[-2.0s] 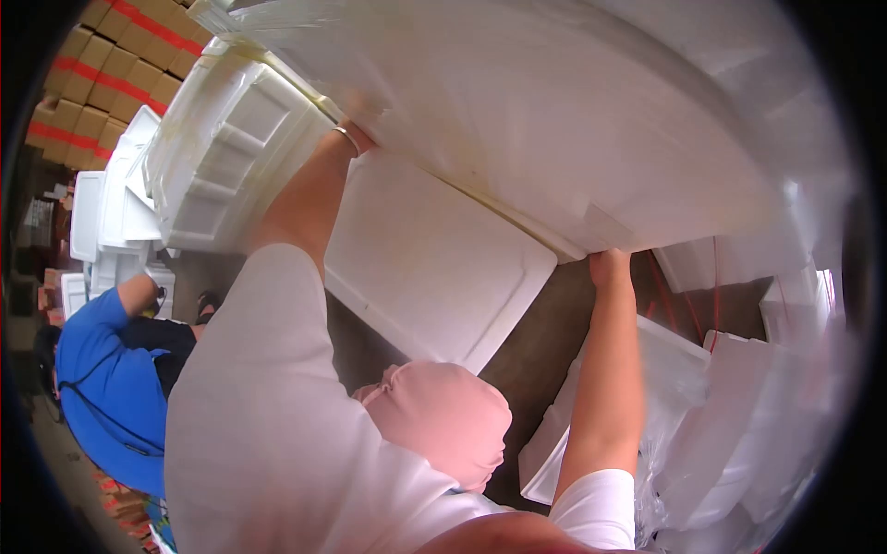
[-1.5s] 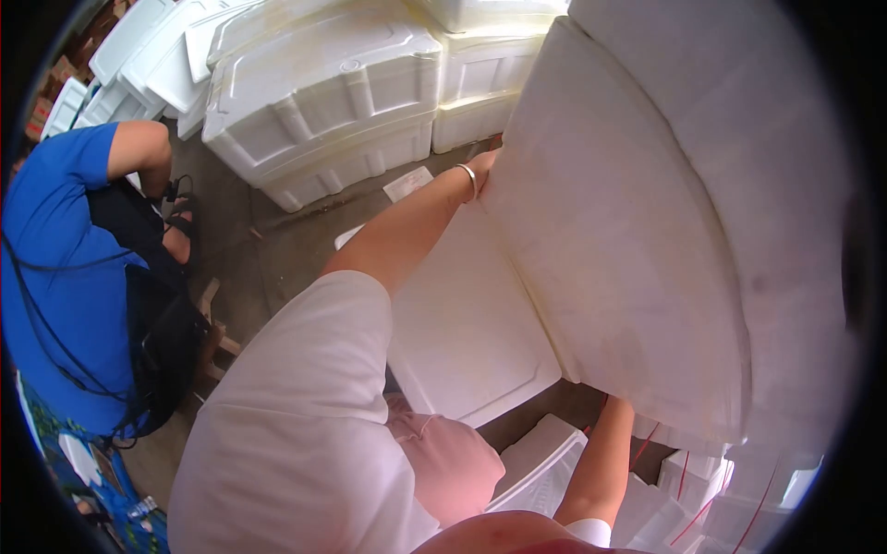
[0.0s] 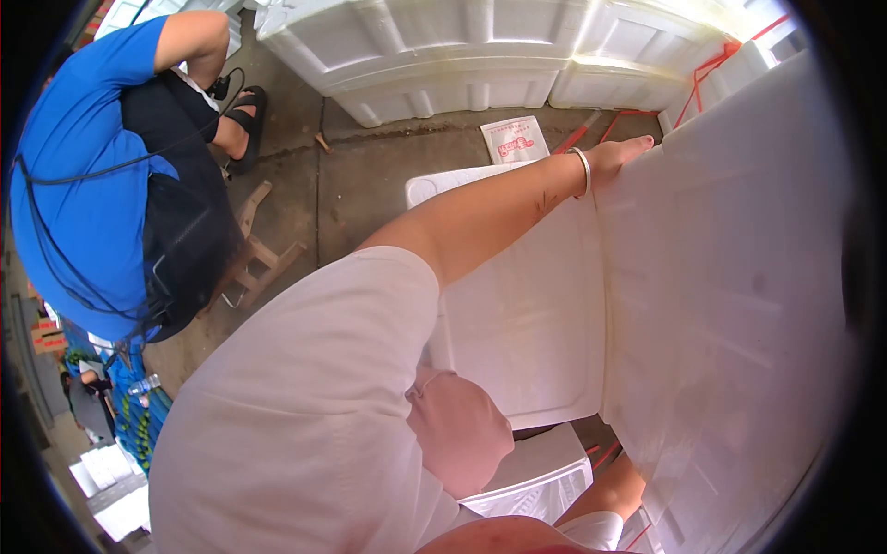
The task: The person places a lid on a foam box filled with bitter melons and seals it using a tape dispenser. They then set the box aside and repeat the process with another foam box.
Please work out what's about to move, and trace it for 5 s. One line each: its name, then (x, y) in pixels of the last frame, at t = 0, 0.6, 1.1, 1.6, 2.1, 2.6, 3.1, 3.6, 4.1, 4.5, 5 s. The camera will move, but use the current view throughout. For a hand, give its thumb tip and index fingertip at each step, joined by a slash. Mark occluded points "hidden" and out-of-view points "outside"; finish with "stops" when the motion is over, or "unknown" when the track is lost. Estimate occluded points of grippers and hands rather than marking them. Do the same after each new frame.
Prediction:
stack of sealed white foam boxes: (741, 319) (748, 334) (748, 334) (725, 366) (752, 362) (754, 373) (743, 396) (745, 409) (767, 429) stops
closed white foam box: (516, 305) (516, 305) (516, 305) (516, 305) (516, 305) (516, 305) (516, 305) (516, 305) (516, 305) (536, 334) (547, 356)
left hand: (652, 142)/(664, 164) (669, 154)/(675, 166) (684, 156)/(693, 176) (683, 183)/(689, 199) (693, 175)/(695, 199) (700, 190)/(699, 222) (680, 240)/(676, 255) (697, 236)/(693, 261) (536, 141)/(521, 124) (551, 233)/(528, 229) (561, 270)/(542, 258)

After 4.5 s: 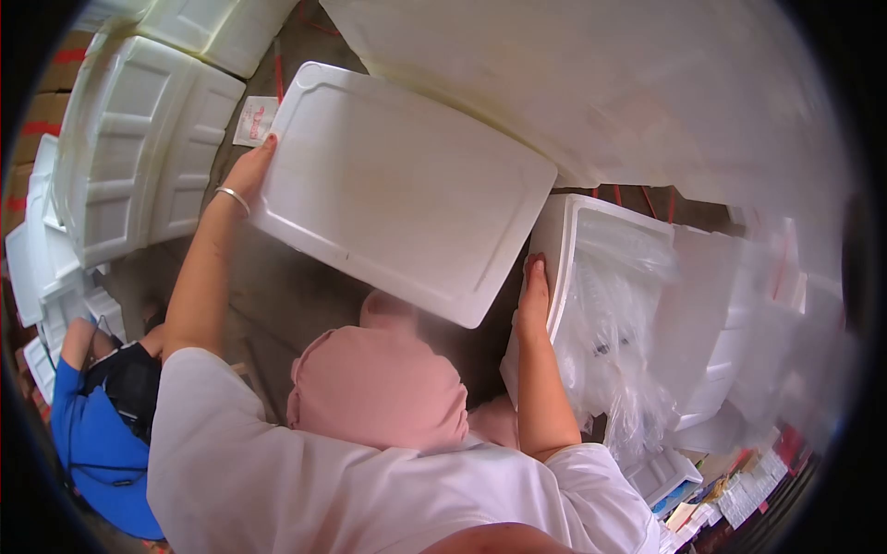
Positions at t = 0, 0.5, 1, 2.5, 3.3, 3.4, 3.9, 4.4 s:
closed white foam box: (402, 187) (431, 188) (420, 187) (417, 180) stops
left hand: (273, 132)/(285, 149) (307, 136)/(310, 148) (328, 211)/(301, 180) (453, 522)/(469, 500) outside outside outside/(271, 527) (201, 475)/(148, 446)
right hand: (540, 266)/(536, 258) (534, 284)/(519, 269) (528, 456)/(529, 446) (547, 550)/(540, 534) outside/(466, 547) outside/(469, 548) (497, 544)/(500, 528) (495, 531)/(494, 518)

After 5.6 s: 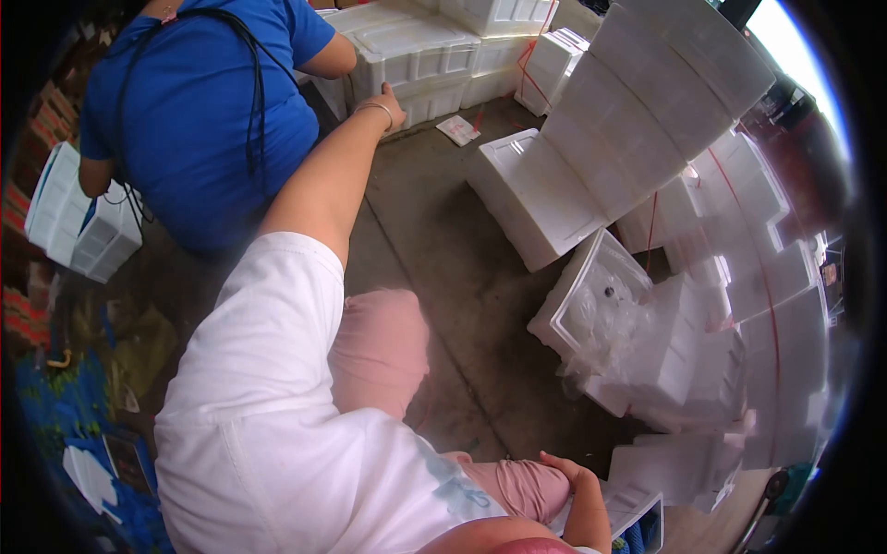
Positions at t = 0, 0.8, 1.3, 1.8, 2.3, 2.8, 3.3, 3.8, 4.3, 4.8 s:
left hand: (399, 114)/(383, 80) (464, 176)/(456, 131) (423, 456)/(454, 436) (443, 432)/(464, 411) (438, 433)/(460, 410) (437, 427)/(456, 401) (443, 420)/(459, 395) (439, 421)/(458, 395) (433, 419)/(450, 394) (432, 413)/(447, 388)
right hand: (542, 453)/(533, 468) (523, 474)/(507, 478) (488, 488)/(469, 493) (497, 486)/(476, 488) (537, 511)/(517, 500) (506, 496)/(484, 494) (517, 491)/(492, 488) (545, 516)/(513, 504) (513, 501)/(487, 497) (538, 505)/(509, 493)

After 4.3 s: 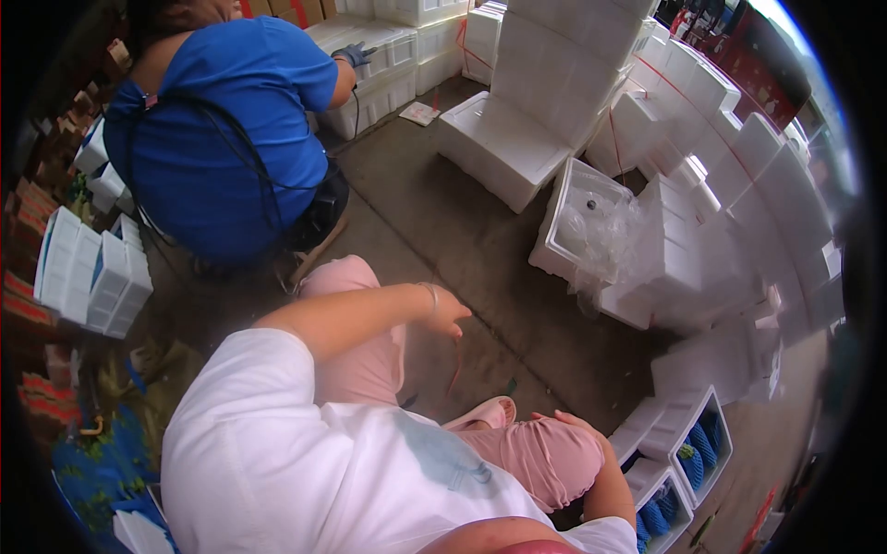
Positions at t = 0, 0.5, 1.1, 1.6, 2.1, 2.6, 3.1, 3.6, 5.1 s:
foam box of netted bitter melons: (654, 510) (654, 510) (654, 510) (654, 510) (654, 510) (654, 510) (654, 510) (654, 510) (629, 517)
left hand: (457, 335)/(467, 312) (455, 332)/(464, 310) (458, 337)/(470, 314) (455, 343)/(469, 320) (450, 337)/(466, 312) (181, 414)/(389, 489) (136, 428)/(273, 538) (331, 447)/(336, 434) (622, 486)/(627, 467)
right hand: (562, 409)/(536, 418) (589, 410)/(557, 409) (611, 409)/(570, 409) (588, 399)/(557, 409) (572, 404)/(551, 414) (569, 405)/(551, 408) (567, 418)/(551, 415) (555, 434)/(543, 424) outside

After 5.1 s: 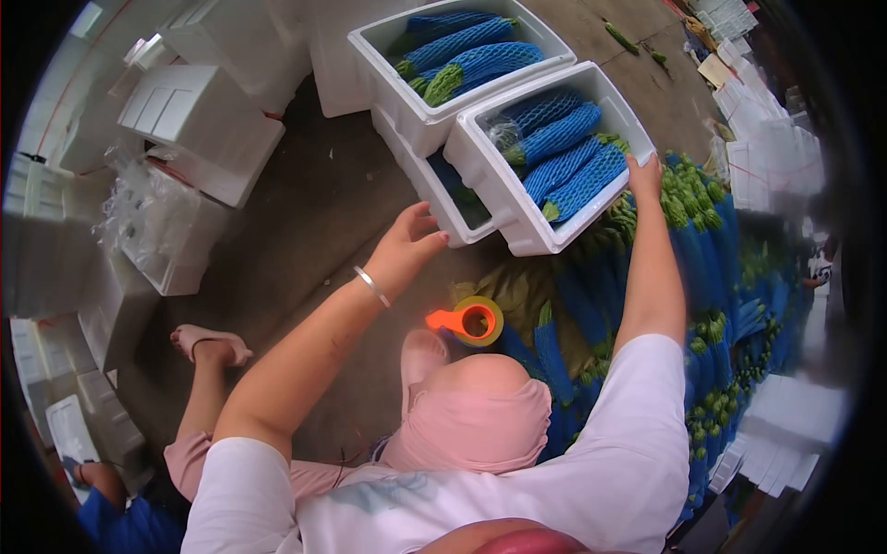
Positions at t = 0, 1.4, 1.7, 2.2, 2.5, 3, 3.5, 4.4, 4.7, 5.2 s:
foam box of netted bitter melons: (554, 155) (314, 313) (252, 344) (327, 330) (329, 330) (330, 324) (331, 324) (332, 330) (313, 319) (308, 305)
left hand: (444, 237)/(424, 207) (268, 389)/(243, 344) (239, 395)/(214, 374) (215, 363)/(188, 361) (68, 393)/(50, 394) unknown
right hand: (625, 153)/(652, 152) (561, 182)/(576, 173) (407, 240)/(414, 226) (424, 295)/(426, 276) (423, 298)/(427, 278) (418, 298)/(429, 279) (421, 296)/(429, 278) (508, 365)/(512, 364) (502, 361)/(511, 351) (487, 343)/(484, 325)

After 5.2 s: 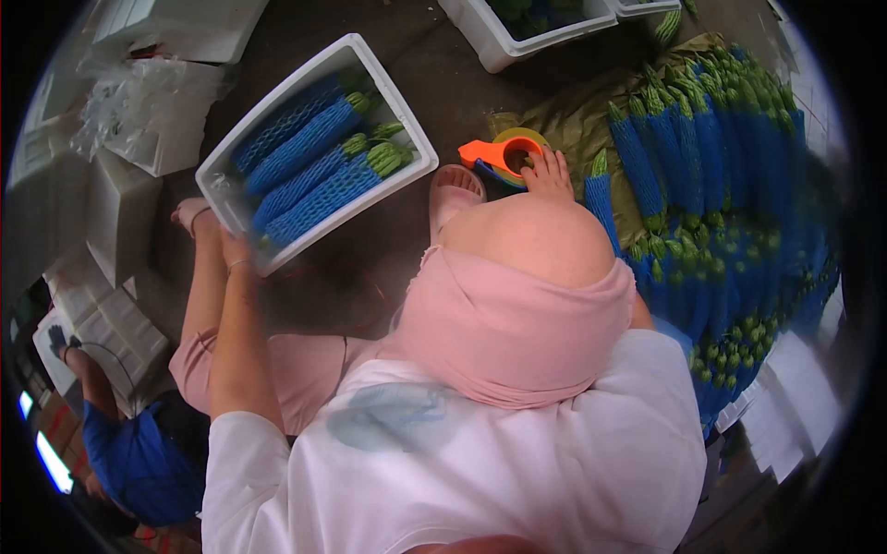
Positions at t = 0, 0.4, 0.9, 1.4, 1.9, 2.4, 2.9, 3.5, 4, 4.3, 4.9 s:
foam box of netted bitter melons: (316, 152) (314, 155) (307, 158) (307, 158) (311, 160) (310, 159) (314, 159) (343, 181) (369, 201) (322, 177) (315, 172)
orange tape dispenser: (507, 155) (517, 116) (554, 150) stops
white foam lid: outside outside outside outside outside outside outside (280, 191) (291, 153) (305, 169) (298, 166)
left hand: (240, 230)/(226, 216) (266, 228)/(231, 228) (244, 192)/(217, 178) (249, 164)/(250, 175) (224, 192)/(215, 199) (221, 196)/(217, 203) (218, 194)/(215, 203) (202, 217)/(221, 205) (221, 216)/(225, 208) (224, 214)/(229, 207) (219, 210)/(222, 212)
right hand: (528, 191)/(526, 168) (537, 160)/(539, 147) (555, 174)/(561, 158) (561, 137)/(566, 114) outside outside outside (192, 181)/(193, 156) (366, 75)/(400, 51) (392, 122)/(410, 118) (387, 116)/(414, 112)

